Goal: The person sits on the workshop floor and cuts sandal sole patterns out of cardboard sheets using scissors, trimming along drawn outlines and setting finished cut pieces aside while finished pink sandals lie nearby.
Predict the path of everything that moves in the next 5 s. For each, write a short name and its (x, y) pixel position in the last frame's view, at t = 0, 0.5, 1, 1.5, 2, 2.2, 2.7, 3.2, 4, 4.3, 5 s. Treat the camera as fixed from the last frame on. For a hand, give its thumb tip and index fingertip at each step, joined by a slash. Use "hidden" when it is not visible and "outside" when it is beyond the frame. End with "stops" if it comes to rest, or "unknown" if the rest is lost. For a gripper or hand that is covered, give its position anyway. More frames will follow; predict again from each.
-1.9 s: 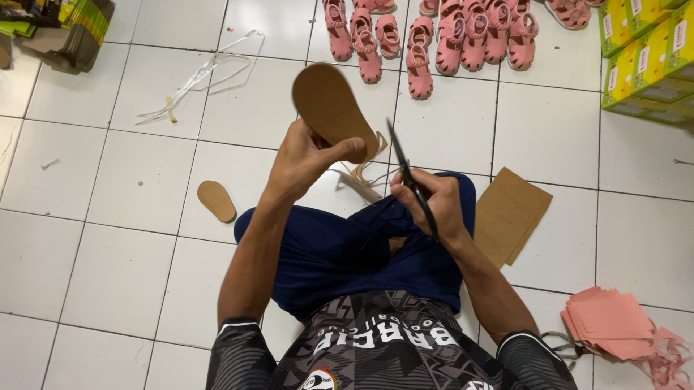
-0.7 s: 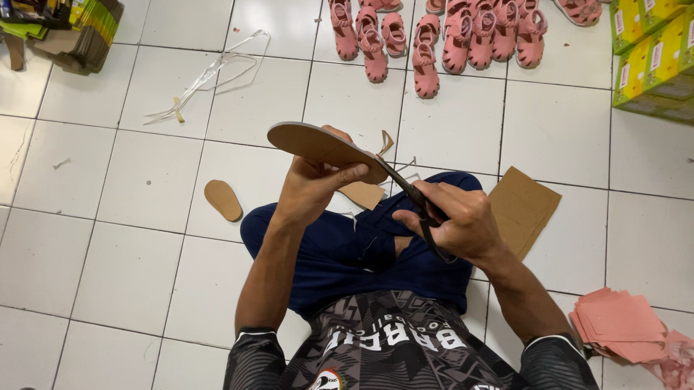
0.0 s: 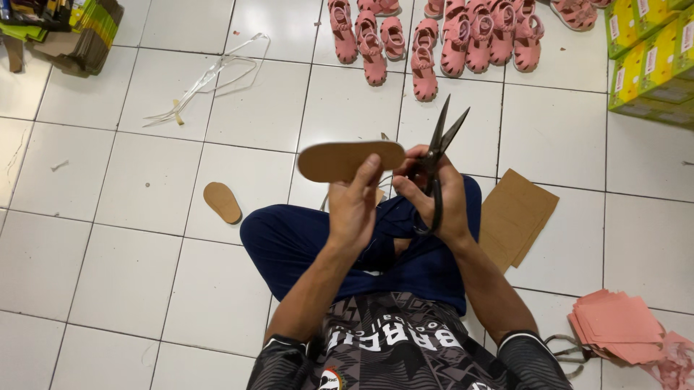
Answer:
black scissors: (433, 163) (442, 152) (420, 190) (421, 195) (431, 190) (443, 188) (420, 202) (419, 201) (418, 174) (406, 181) (392, 187)
brown cardboard sole cutout: (349, 160) (382, 190) (381, 194) (377, 196) (368, 196) (372, 192) (370, 197) (368, 200) (378, 148) (363, 166) (330, 176)
left hand: (374, 163)/(369, 150) (388, 165)/(386, 150) (377, 168)/(372, 152) (376, 174)/(372, 158) (373, 173)/(366, 149) (375, 167)/(371, 152) (379, 182)/(379, 170) (377, 184)/(379, 171) (371, 183)/(363, 171) (350, 176)/(352, 164) (330, 191)/(319, 174)
right hand: (397, 181)/(408, 157) (409, 168)/(424, 138) (410, 206)/(424, 180) (407, 210)/(423, 189) (414, 207)/(429, 184) (420, 195)/(435, 179) (407, 230)/(423, 198) (407, 231)/(423, 199) (393, 187)/(400, 174) (381, 198)/(387, 183) (373, 206)/(377, 192)

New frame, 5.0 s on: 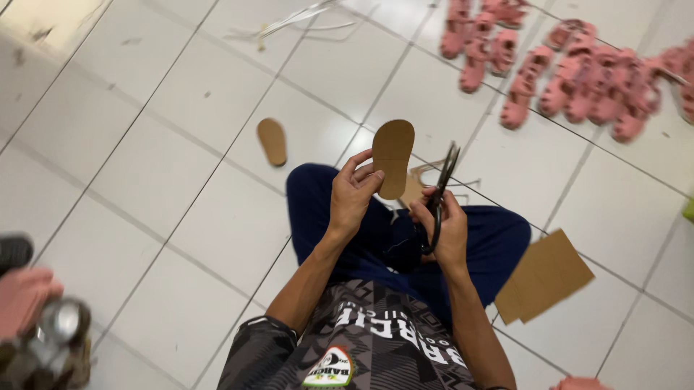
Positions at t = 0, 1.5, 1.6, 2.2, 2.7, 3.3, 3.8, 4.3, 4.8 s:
black scissors: (440, 195) (422, 263) (430, 264) (427, 229) (455, 195) (452, 198) (458, 199) (460, 201) (456, 197)
brown cardboard sole cutout: (391, 158) (280, 138) stops
brown cardboard piece with sole outline: (412, 190) (406, 198) (395, 198) (419, 103) (437, 101) (441, 109) (446, 124) (447, 126) (446, 131)
left hand: (381, 173)/(376, 152) (402, 190)/(428, 160) (394, 190)/(406, 166) (422, 132)/(422, 116) (443, 132)/(446, 106) (444, 139)/(448, 111) (451, 151)/(454, 123) (454, 154)/(457, 128) (452, 143)/(456, 120)
right hand: (413, 204)/(423, 193) (405, 262)/(415, 254) (412, 265)/(421, 257) (415, 234)/(415, 221) (446, 202)/(443, 177) (438, 201)/(438, 198) (439, 201)/(442, 206) (445, 202)/(443, 200) (444, 203)/(442, 190)

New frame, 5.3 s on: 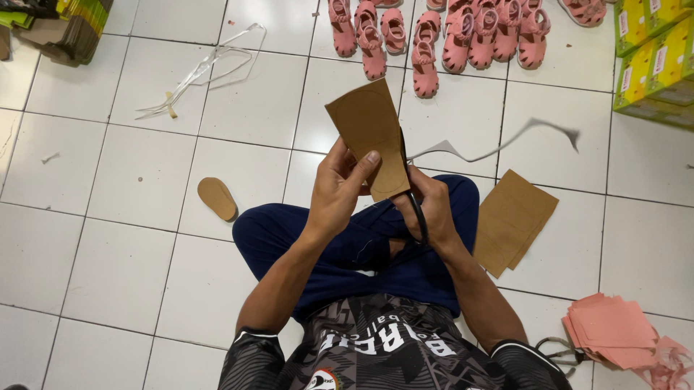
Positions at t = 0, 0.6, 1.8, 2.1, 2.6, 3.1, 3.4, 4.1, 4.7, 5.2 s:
brown cardboard piece with sole outline: (370, 138) (375, 140) (376, 165) (382, 177) (381, 179) (385, 188) (383, 188) (385, 196) (379, 195) (369, 187)
left hand: (375, 153)/(376, 134) (378, 155)/(377, 131) (373, 149)/(366, 122) (382, 158)/(376, 135) (382, 161)/(380, 142) (388, 168)/(386, 148) (388, 170)/(387, 151) (394, 177)/(393, 161) (392, 175)/(391, 157) (381, 171)/(382, 153)
right hand: (390, 189)/(392, 175) (399, 192)/(396, 183) (398, 197)/(394, 184) (389, 197)/(391, 176) (399, 192)/(398, 185) (402, 192)/(399, 183) (401, 195)/(403, 190) (403, 200)/(407, 191) (403, 198)/(406, 192) (402, 199)/(401, 194)

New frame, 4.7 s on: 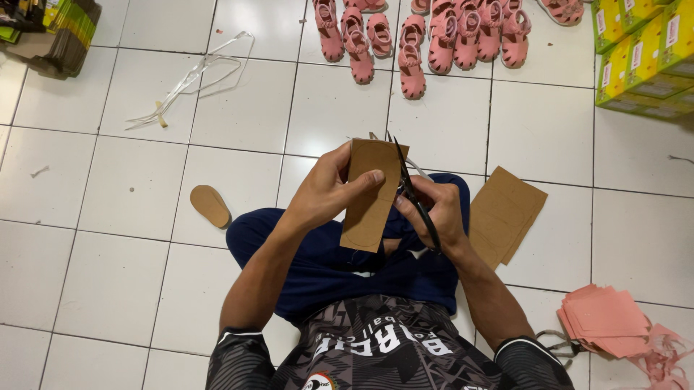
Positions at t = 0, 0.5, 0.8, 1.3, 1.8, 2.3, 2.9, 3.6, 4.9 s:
black scissors: (408, 187) (404, 189) (399, 172) (385, 168) (391, 168) (394, 171) (399, 172) (397, 169) (396, 174)
brown cardboard piece with sole outline: (371, 195) (360, 189) (360, 159) (346, 162) (349, 166) (346, 164) (344, 166) (341, 157) (336, 158)
left hand: (383, 175)/(381, 158) (372, 171)/(372, 154) (396, 188)/(358, 135) (362, 151)/(337, 127) (367, 159)/(342, 130) (366, 161)/(345, 128) (369, 165)/(352, 130) (367, 152)/(365, 132) (365, 158)/(367, 152)
right hand: (394, 198)/(398, 192) (394, 199)/(393, 194) (385, 175)/(382, 177) (377, 179)/(373, 171) (382, 176)/(378, 175) (384, 182)/(380, 181) (388, 181)/(385, 179) (386, 179)/(384, 179) (385, 186)/(383, 182)

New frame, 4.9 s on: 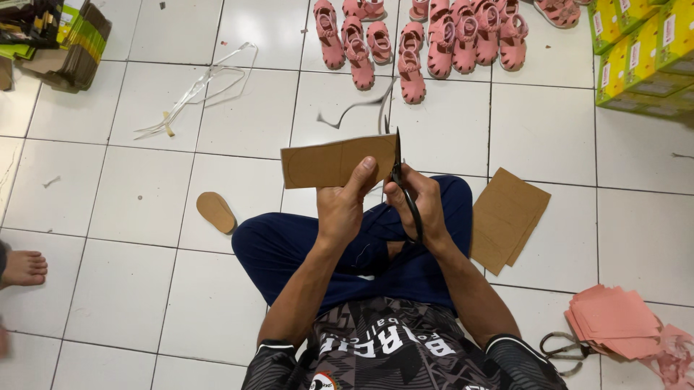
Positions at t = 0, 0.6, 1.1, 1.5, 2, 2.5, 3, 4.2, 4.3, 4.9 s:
black scissors: (398, 177) (401, 182) (401, 176) (400, 180) (402, 185) (401, 185) (400, 186) (402, 190) (403, 191) (406, 195)
brown cardboard piece with sole outline: (338, 163) (339, 157) (343, 145) (340, 145) (339, 141) (344, 131) (347, 136) (361, 139) stops
left hand: (367, 162)/(369, 156) (369, 159)/(370, 165) (370, 156)/(371, 157) (368, 160)/(370, 164) (366, 160)/(368, 158) (365, 153)/(359, 138) (367, 160)/(359, 142) (375, 167)/(370, 137) stops
right hand: (387, 188)/(385, 185) (391, 194)/(386, 179) (390, 186)/(390, 185) (392, 193)/(388, 189) (391, 197)/(385, 186) (388, 196)/(384, 188) (389, 200)/(390, 199) (392, 204)/(400, 207) (393, 205)/(402, 211) (390, 204)/(393, 200)

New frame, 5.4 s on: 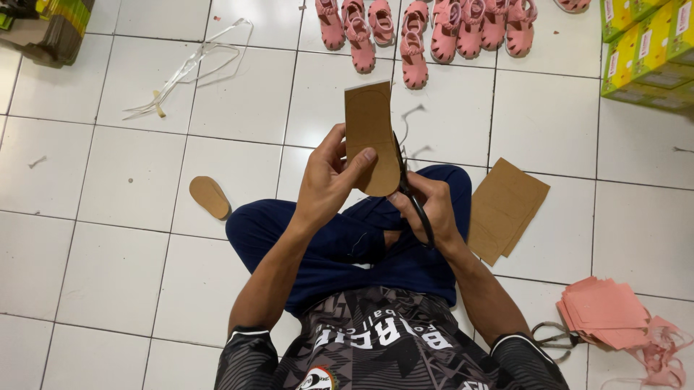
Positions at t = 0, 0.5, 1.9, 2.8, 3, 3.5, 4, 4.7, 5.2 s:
black scissors: (404, 185) (407, 189) (411, 194) (415, 196) (415, 196) (415, 192) (417, 190) (413, 186) (412, 185)
brown cardboard piece with sole outline: (372, 140) (373, 141) (377, 157) (385, 172) (386, 173) (388, 182) (391, 191) (384, 193) (377, 192)
left hand: (371, 150)/(370, 128) (372, 152)/(371, 130) (371, 153)/(372, 137) (381, 156)/(374, 130) (380, 155)/(374, 129) (384, 166)/(379, 136) (387, 172)/(387, 142) (386, 174)/(386, 148) (384, 172)/(386, 141)
right hand: (389, 192)/(389, 188) (393, 194)/(393, 191) (397, 191)/(386, 180) (391, 190)/(389, 175) (390, 190)/(391, 180) (390, 192)/(391, 169) (398, 185)/(396, 168) (403, 192)/(403, 188) (400, 195)/(400, 184)

